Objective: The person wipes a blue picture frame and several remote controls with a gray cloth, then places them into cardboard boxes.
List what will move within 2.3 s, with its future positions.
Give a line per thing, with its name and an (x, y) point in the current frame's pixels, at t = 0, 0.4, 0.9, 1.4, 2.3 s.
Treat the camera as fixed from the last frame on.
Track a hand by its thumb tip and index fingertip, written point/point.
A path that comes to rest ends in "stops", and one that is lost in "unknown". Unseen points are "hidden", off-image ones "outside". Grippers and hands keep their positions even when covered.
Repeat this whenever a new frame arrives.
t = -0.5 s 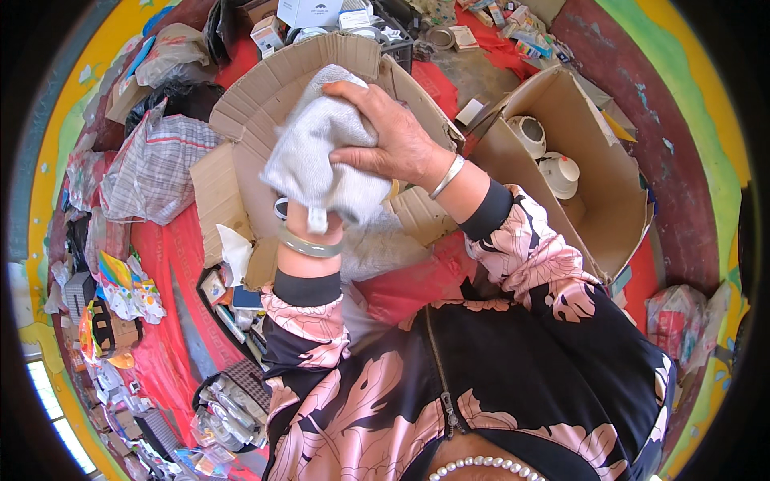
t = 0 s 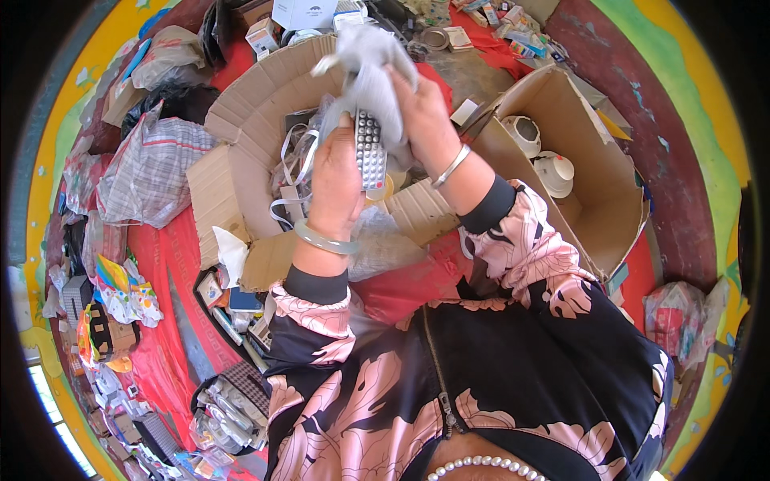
gray cloth: (373, 78) (362, 114) (360, 106) (421, 72) (359, 107)
small white remote control: (369, 144) (332, 138) (316, 133) (300, 128) (300, 135)
left hand: (341, 122)/(367, 118) (301, 141)/(327, 122) (377, 141)/(378, 119) (262, 127)/(298, 102) (256, 131)/(287, 102)
right hand: (393, 68)/(380, 74) (359, 129)/(344, 86) (379, 83)/(380, 74) (450, 42)/(428, 43) (378, 91)/(374, 66)

